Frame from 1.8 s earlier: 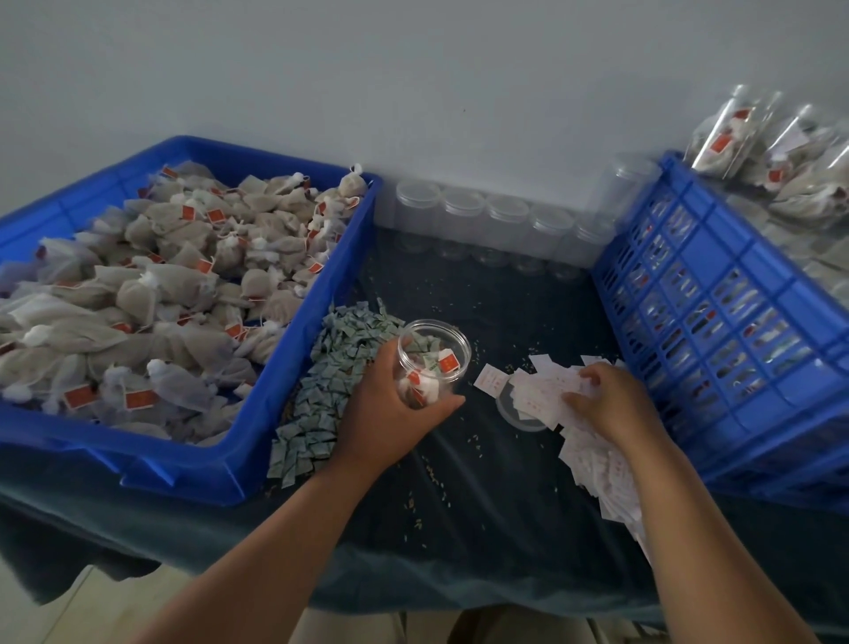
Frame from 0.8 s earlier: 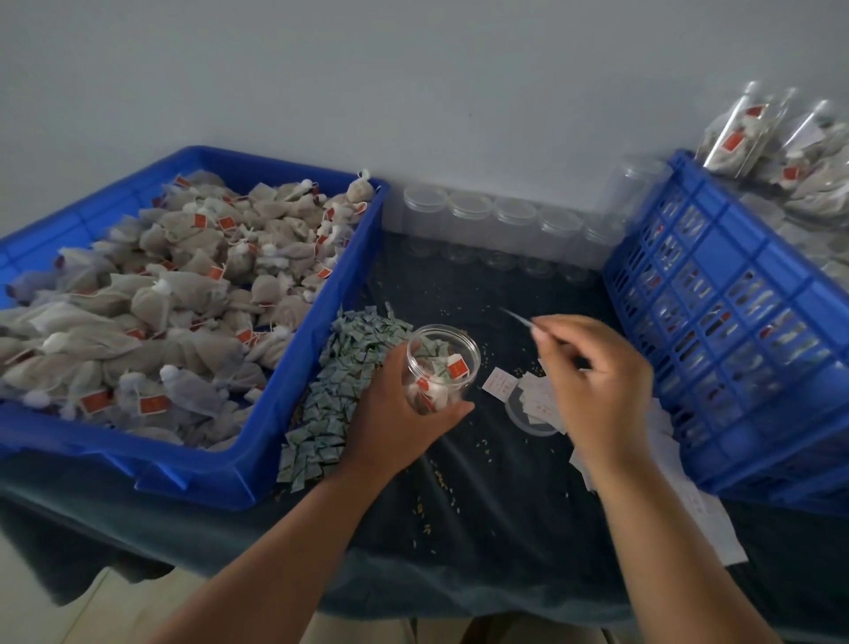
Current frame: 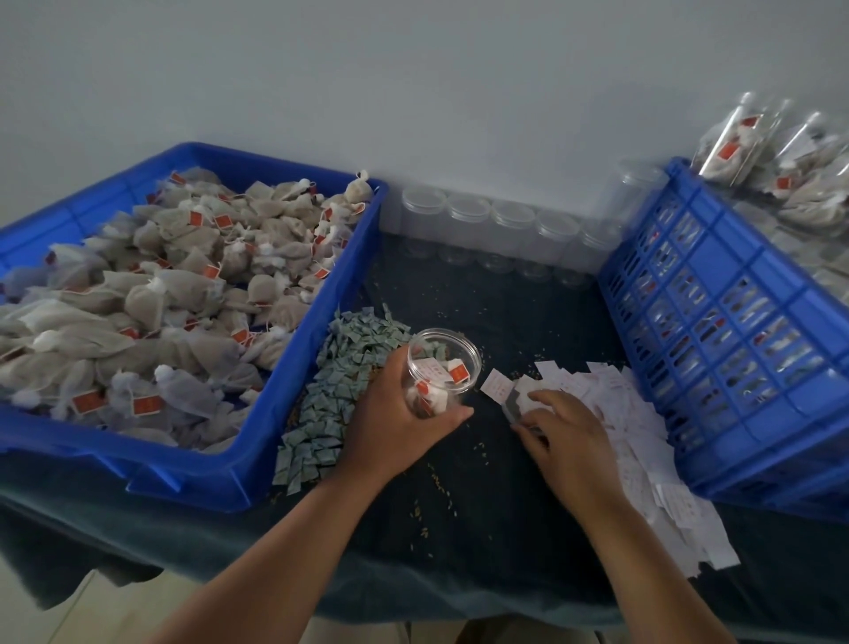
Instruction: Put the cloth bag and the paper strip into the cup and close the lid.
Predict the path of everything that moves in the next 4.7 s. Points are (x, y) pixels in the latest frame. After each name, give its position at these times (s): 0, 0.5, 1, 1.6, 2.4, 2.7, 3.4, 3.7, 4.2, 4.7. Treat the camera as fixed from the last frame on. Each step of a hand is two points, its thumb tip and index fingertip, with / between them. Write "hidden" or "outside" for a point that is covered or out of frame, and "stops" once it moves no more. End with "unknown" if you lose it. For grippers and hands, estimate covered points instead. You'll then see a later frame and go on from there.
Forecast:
clear plastic cup: (440, 372) (440, 373) (443, 383) (453, 385) (465, 411) (462, 403) (445, 398) (443, 390) (681, 330) outside
clear round lid: (527, 412) (525, 380) (459, 360) (466, 370) (490, 406) (480, 396) (458, 378) (460, 372) (761, 315) outside
left hand: (471, 411)/(425, 347) (471, 414)/(424, 346) (477, 419)/(442, 346) (477, 425)/(445, 356) (490, 446)/(453, 367) (488, 435)/(451, 363) (472, 426)/(452, 378) (474, 422)/(459, 364) (734, 377)/(713, 288) outside
right hand: (517, 434)/(519, 426) (520, 350)/(522, 338) (465, 328)/(459, 324) (461, 412)/(433, 327) (479, 402)/(497, 379) (467, 447)/(450, 370) (445, 393)/(444, 359) (443, 377)/(444, 331) (704, 344)/(758, 246) outside

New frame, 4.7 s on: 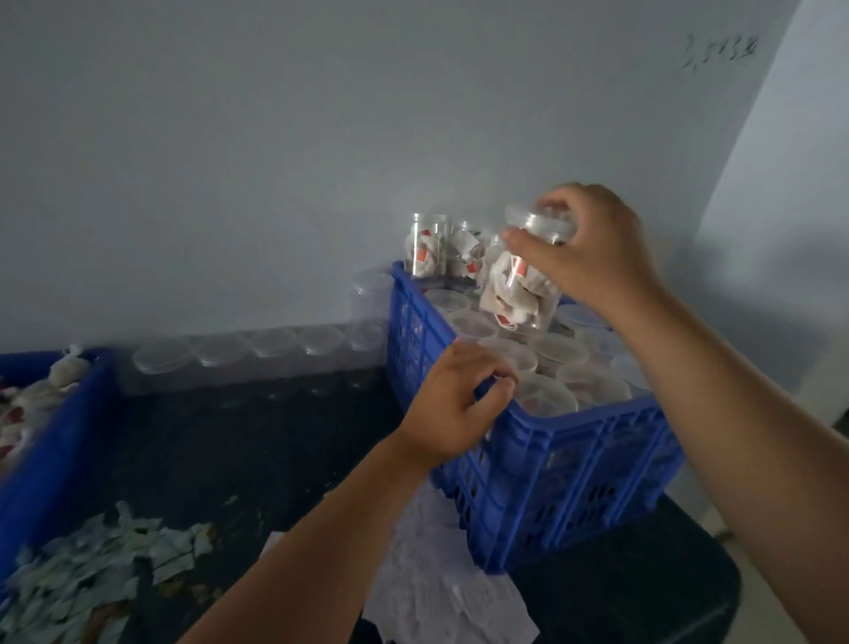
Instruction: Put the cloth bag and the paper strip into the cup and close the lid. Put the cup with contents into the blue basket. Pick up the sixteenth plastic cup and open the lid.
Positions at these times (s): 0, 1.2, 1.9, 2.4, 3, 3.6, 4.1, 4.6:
clear plastic cup: (527, 272) (456, 260) stops
clear round lid: (540, 222) (460, 229) stops
clear plastic cup: (373, 300) (373, 300) (373, 300) (373, 300) (355, 303) (333, 308) (231, 513) (229, 553)
clear round lid: (373, 280) (373, 280) (373, 280) (373, 280) (356, 283) (319, 292) (247, 473) (246, 536)
left hand: (507, 376)/(508, 385) (488, 370)/(499, 359) (237, 564)/(210, 612) (222, 564)/(195, 613) (224, 567)/(199, 612) (224, 567)/(200, 610) (234, 589)/(212, 527) (263, 588)/(219, 510)
right hand: (506, 229)/(536, 206) (415, 348)/(424, 361) (322, 423)/(344, 438) (311, 392)/(318, 384) (360, 301)/(364, 289) (318, 303)/(331, 285) (259, 510)/(265, 477) (209, 546)/(243, 489)

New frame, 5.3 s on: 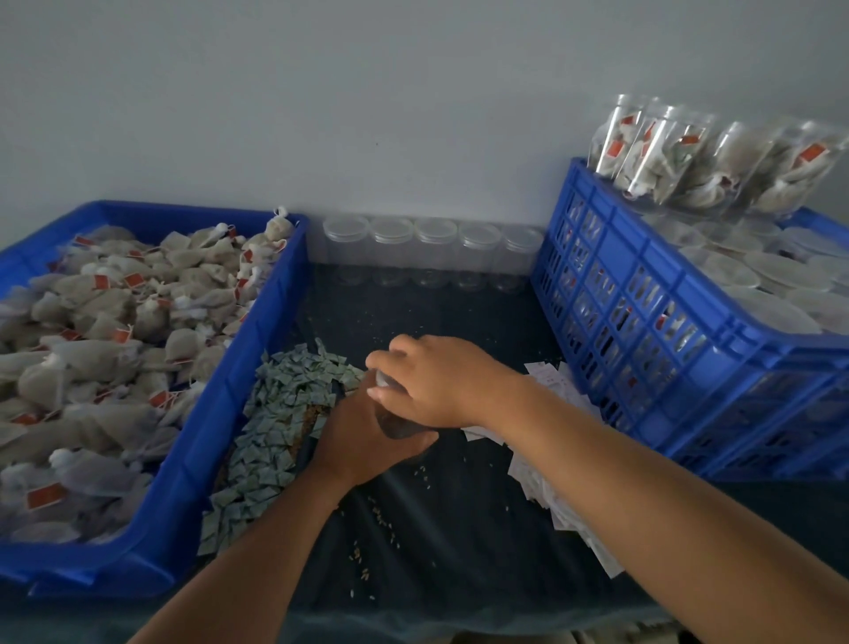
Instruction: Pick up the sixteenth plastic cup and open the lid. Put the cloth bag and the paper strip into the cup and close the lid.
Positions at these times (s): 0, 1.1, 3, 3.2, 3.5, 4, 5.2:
clear plastic cup: (402, 405) (412, 395) hidden (388, 383) (388, 381) (393, 378) (403, 376)
clear round lid: (393, 381) (462, 331) (477, 428) stops
bunch of cloth bags: hidden hidden (130, 354) (272, 288) (421, 316) (439, 294) (397, 397)
right hand: (374, 389)/(374, 362) (438, 375)/(453, 292) (140, 326)/(129, 353) (275, 260)/(261, 286) (415, 297)/(428, 315) (421, 259)/(426, 289) (43, 510)/(47, 444)

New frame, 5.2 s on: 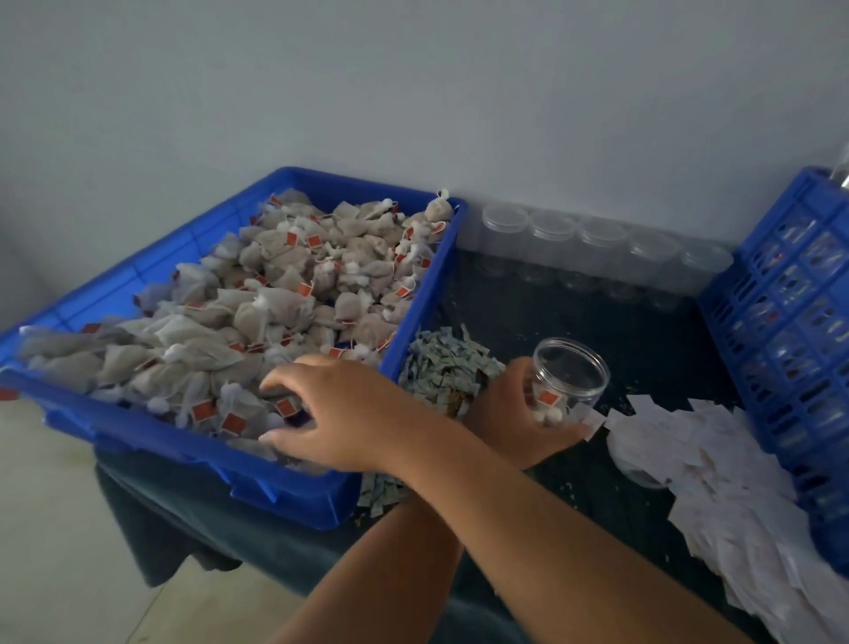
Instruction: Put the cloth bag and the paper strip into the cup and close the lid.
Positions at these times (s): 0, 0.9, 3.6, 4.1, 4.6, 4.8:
clear plastic cup: (564, 382) (587, 368) hidden hidden (559, 385) (564, 384)
cloth bag with red tag: hidden (376, 273) hidden hidden (551, 385) (552, 384)
small green packet: hidden hidden hidden (408, 423) (575, 344) (562, 384)
left hand: (583, 429)/(548, 369) (561, 420)/(533, 372) (561, 407)/(542, 388) unknown
right hand: (266, 431)/(267, 374) (376, 300)/(377, 278) (472, 341)/(470, 339) (392, 427)/(400, 415) (573, 332)/(576, 330) (600, 336)/(586, 331)

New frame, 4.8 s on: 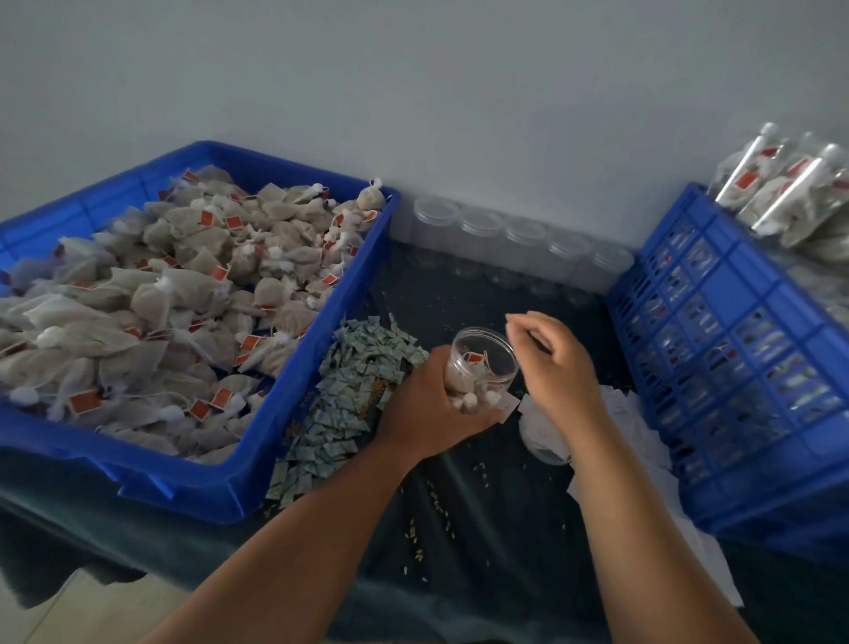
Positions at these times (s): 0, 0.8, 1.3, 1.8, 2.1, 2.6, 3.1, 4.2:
clear round lid: (544, 437) (544, 437) (544, 437) (544, 437) (544, 437) (544, 437) (547, 452) (606, 420)
white paper slip: hidden hidden (629, 433) (640, 415) (626, 389) (478, 357) stops
right hand: (510, 325)/(500, 320) (598, 435)/(600, 439) (619, 440)/(633, 427) (660, 404)/(649, 406) (636, 397)/(632, 395) (483, 347)/(503, 341) (523, 474)/(558, 406) (640, 396)/(579, 397)

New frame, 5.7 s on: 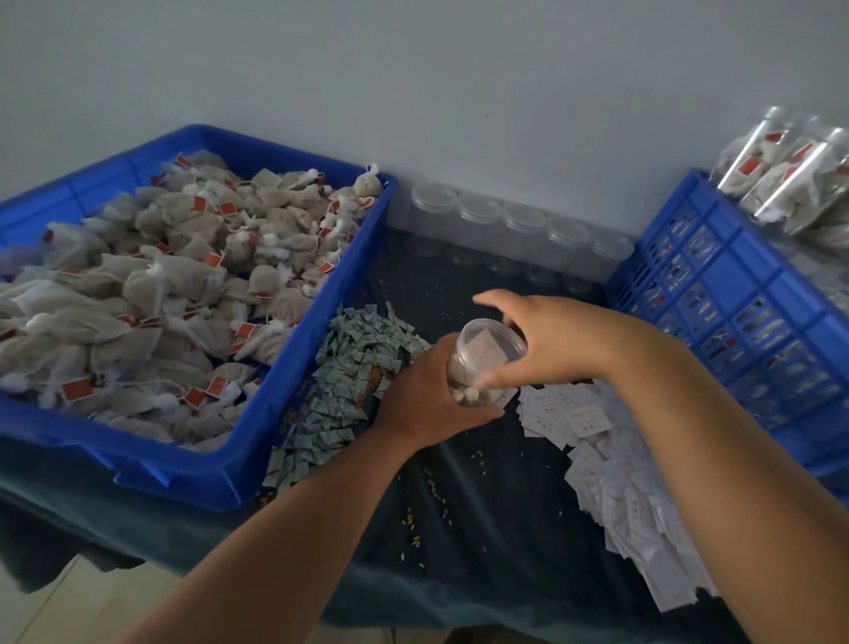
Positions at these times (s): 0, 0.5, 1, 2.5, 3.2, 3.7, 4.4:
clear plastic cup: (480, 368) (473, 372) (476, 371) outside outside (837, 212) outside
clear round lid: (491, 351) (482, 358) (486, 357) outside outside outside outside
bunch of cloth bags: (470, 390) (467, 390) (465, 389) outside (834, 229) (820, 229) outside
white paper slip: (486, 351) (481, 359) (486, 359) outside hidden hidden hidden
left hand: (504, 409)/(475, 348) (502, 410)/(478, 348) (501, 409)/(476, 351) (807, 339)/(817, 313) outside outside (836, 331)/(841, 331)
right hand: (469, 379)/(474, 303) (466, 400)/(440, 320) (481, 401)/(456, 327) outside (839, 184)/outside (829, 186)/outside (846, 268)/outside

